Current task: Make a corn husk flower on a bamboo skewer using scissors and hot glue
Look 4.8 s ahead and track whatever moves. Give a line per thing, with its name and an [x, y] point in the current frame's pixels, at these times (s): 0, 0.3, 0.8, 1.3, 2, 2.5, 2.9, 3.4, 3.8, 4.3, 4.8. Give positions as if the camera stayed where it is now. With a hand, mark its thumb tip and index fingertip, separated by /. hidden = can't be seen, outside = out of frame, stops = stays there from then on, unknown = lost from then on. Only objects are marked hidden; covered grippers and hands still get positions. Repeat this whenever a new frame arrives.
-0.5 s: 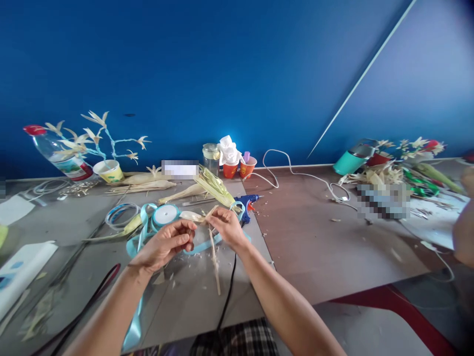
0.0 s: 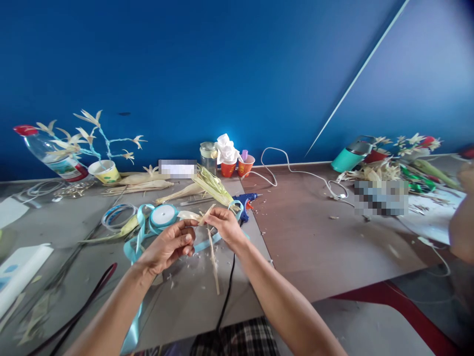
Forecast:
small pale corn husk petal piece: [205, 217] [204, 217] [204, 217] [203, 218] [198, 212] [199, 213] [196, 211] [194, 210] [194, 210] [196, 211] [201, 213]
left hand: [193, 235]/[197, 225] [194, 235]/[199, 228] [195, 235]/[200, 228] [196, 235]/[200, 229] [193, 229]/[194, 222] [192, 230]/[195, 222] [191, 228]/[193, 220] [190, 226]/[192, 219] [190, 226]/[192, 218] [192, 226]/[193, 218] [197, 229]/[197, 221]
right hand: [204, 217]/[205, 223] [202, 217]/[204, 224] [202, 220]/[201, 226] [202, 219]/[202, 226] [205, 219]/[211, 225] [205, 227]/[204, 226] [204, 225]/[200, 222] [197, 230]/[190, 222] [198, 237]/[186, 236] [203, 219]/[204, 220] [201, 217]/[200, 219]

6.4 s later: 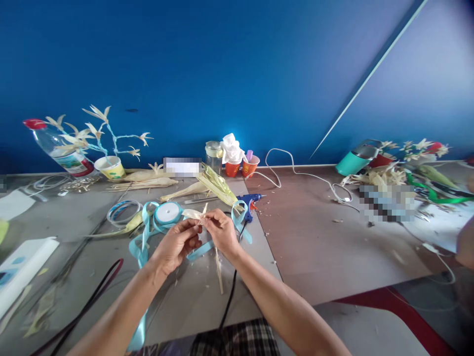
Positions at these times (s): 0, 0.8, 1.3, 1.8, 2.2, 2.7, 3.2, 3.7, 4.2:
small pale corn husk petal piece: [204, 213] [203, 214] [203, 214] [202, 213] [201, 212] [204, 213] [204, 213] [191, 209] [172, 200]
left hand: [202, 226]/[199, 226] [202, 224]/[198, 230] [203, 225]/[199, 231] [202, 224]/[198, 230] [201, 223]/[196, 228] [203, 225]/[199, 230] [203, 225]/[200, 229] [192, 219]/[187, 224] [174, 211]/[171, 215]
right hand: [203, 219]/[202, 222] [202, 221]/[201, 225] [203, 222]/[201, 225] [202, 223]/[202, 220] [205, 221]/[203, 222] [203, 221]/[202, 222] [204, 220]/[204, 221] [211, 215]/[209, 215] [218, 212]/[215, 210]

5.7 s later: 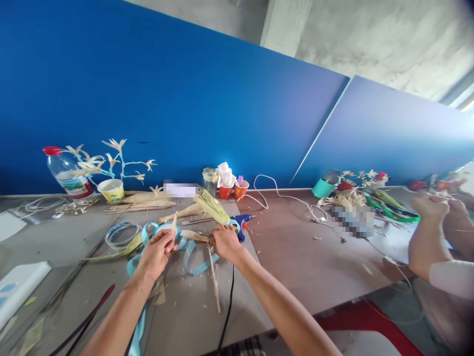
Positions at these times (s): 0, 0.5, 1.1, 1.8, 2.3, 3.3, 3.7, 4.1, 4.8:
blue hot glue gun: [241, 222] [241, 222] [241, 222] [241, 222] [241, 222] [244, 222] [277, 209] [283, 173] [218, 223]
yellow-green corn husk bundle: [212, 206] [212, 206] [208, 207] [194, 211] [205, 206] stops
light blue satin ribbon: [200, 268] [200, 268] [200, 268] [200, 268] [226, 236] [223, 241] [243, 230] [223, 230] [223, 230]
right hand: [213, 239]/[214, 240] [209, 226]/[208, 227] [218, 219]/[216, 206] [213, 220]/[206, 209] [227, 228]/[220, 228] [241, 233]/[247, 219] [272, 219]/[270, 214] [279, 192]/[287, 174] [217, 241]/[205, 235]

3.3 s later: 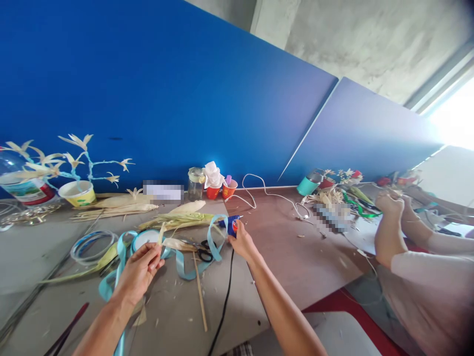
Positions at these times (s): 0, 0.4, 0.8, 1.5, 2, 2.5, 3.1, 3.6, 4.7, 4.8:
blue hot glue gun: [233, 224] [266, 213] [272, 177] [204, 234] [191, 248] [188, 253] [188, 253] [188, 252] stops
light blue satin ribbon: [211, 245] [232, 237] [211, 238] stops
right hand: [229, 237]/[235, 221] [261, 224]/[259, 218] [268, 197]/[277, 178] [204, 258]/[190, 249] [188, 266]/[188, 257] [187, 269]/[186, 263] stops

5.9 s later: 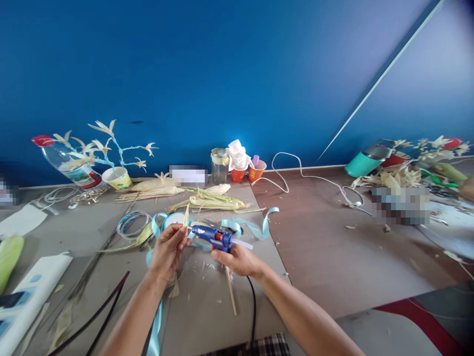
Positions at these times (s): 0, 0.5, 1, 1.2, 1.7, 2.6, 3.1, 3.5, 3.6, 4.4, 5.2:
small pale corn husk petal piece: [186, 217] [186, 217] [187, 216] [188, 216] [187, 216] [187, 217] [189, 218] [189, 217] [189, 217] [201, 221] [205, 220]
blue hot glue gun: [214, 236] [214, 236] [213, 235] [214, 235] [219, 234] [253, 218] [264, 217] [266, 218] stops
left hand: [189, 228]/[184, 232] [188, 228]/[183, 232] [190, 229]/[184, 233] [190, 228]/[184, 232] [189, 228]/[183, 232] [189, 230]/[185, 233] [191, 230]/[186, 233] [191, 230]/[187, 234] [191, 230]/[187, 233] [201, 234]/[198, 235] [202, 234]/[202, 234]
right hand: [211, 252]/[213, 252] [212, 252]/[212, 251] [211, 252]/[211, 250] [211, 252]/[212, 250] [216, 251]/[213, 239] [256, 234]/[255, 217] [268, 230]/[267, 216] [268, 230]/[268, 219] [274, 222]/[273, 213] [201, 232]/[202, 233] [204, 230]/[206, 232]

